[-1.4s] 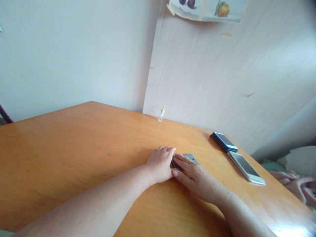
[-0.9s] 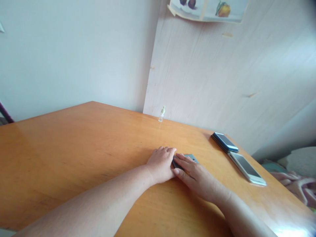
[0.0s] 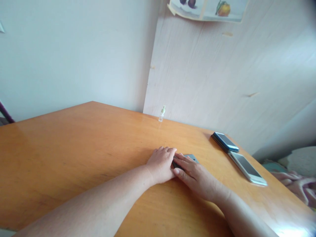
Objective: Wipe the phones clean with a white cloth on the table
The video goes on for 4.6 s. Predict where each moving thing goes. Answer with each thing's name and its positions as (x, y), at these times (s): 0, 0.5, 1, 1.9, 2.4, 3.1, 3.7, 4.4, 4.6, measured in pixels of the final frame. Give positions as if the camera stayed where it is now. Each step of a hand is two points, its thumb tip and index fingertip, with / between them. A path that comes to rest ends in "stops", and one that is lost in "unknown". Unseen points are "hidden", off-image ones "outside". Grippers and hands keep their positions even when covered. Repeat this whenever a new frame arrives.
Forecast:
right hand: (177, 172)/(170, 157) (176, 173)/(170, 158) (177, 172)/(171, 157) (177, 170)/(171, 156) (177, 170)/(170, 157) (183, 164)/(180, 156) (184, 164)/(183, 157) (180, 175)/(173, 160) (184, 169)/(180, 159)

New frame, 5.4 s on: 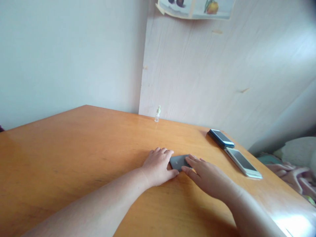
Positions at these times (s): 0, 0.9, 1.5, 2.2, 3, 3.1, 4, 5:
left hand: (178, 173)/(174, 156) (176, 171)/(174, 160) (174, 169)/(174, 158) (173, 168)/(173, 158) (173, 167)/(173, 157) (173, 167)/(173, 158) (173, 167)/(173, 158) (175, 172)/(173, 159)
right hand: (183, 168)/(181, 162) (187, 167)/(184, 164) (189, 157)/(185, 157) (181, 162)/(179, 162) (184, 157)/(183, 158) (179, 161)/(177, 161) (182, 162)/(180, 161) (184, 163)/(182, 163)

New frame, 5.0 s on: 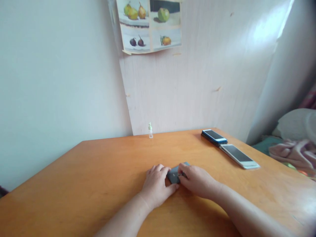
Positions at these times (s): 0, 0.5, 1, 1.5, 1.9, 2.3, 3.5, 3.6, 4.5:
gray-backed phone with black front: (174, 174) (174, 173) (177, 169) (170, 166) (176, 162) (180, 158) (235, 147) (235, 147) (236, 150)
small crumpled white cloth: (181, 175) (180, 173) (186, 170) (192, 167) hidden hidden (193, 165) stops
left hand: (177, 186)/(173, 174) (177, 185)/(172, 176) (172, 173)/(170, 174) (161, 164)/(161, 172) (168, 166)/(169, 170) (176, 171)/(174, 172) (182, 183)/(182, 183) (182, 183)/(182, 184) (181, 182)/(179, 183)
right hand: (183, 175)/(182, 175) (182, 175)/(182, 175) (195, 162)/(195, 163) (190, 157)/(190, 155) (178, 157)/(181, 167) (176, 158)/(177, 158) (235, 152)/(245, 145) (234, 152)/(245, 147) (235, 153)/(248, 146)

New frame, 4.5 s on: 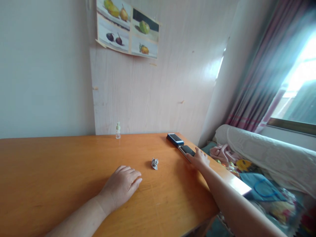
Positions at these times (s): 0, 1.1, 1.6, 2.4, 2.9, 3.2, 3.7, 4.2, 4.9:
gray-backed phone with black front: (189, 151) (187, 150) (157, 156) (73, 173) outside (7, 181) (36, 166) stops
white phone: (184, 151) (187, 152) (149, 162) (34, 191) outside outside (12, 176) stops
white phone: (185, 155) (185, 154) (151, 163) (36, 194) outside outside stops
left hand: (141, 179)/(140, 181) (137, 174)/(134, 181) (137, 176)/(135, 181) (17, 172)/(24, 175) outside unknown

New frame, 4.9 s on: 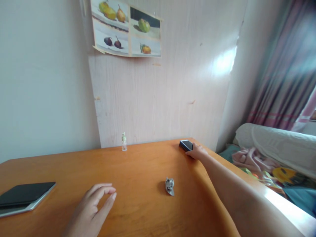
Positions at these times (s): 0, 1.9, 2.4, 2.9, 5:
gray-backed phone with black front: (26, 194) (26, 194) (26, 194) hidden outside
blue phone with white front: (188, 144) hidden (34, 181) stops
black phone: (186, 147) hidden hidden outside hidden
black phone with gold edge: (185, 149) hidden hidden outside outside
left hand: (114, 195)/(114, 194) outside (67, 185)/(70, 186) (48, 186)/(55, 188) outside

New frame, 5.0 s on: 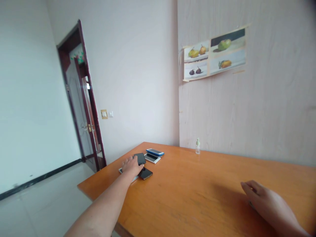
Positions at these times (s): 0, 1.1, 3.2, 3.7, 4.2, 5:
black phone: hidden (164, 165) hidden (227, 192) (222, 193) (225, 196)
left hand: (142, 164)/(137, 161) (164, 172)/(165, 168) unknown

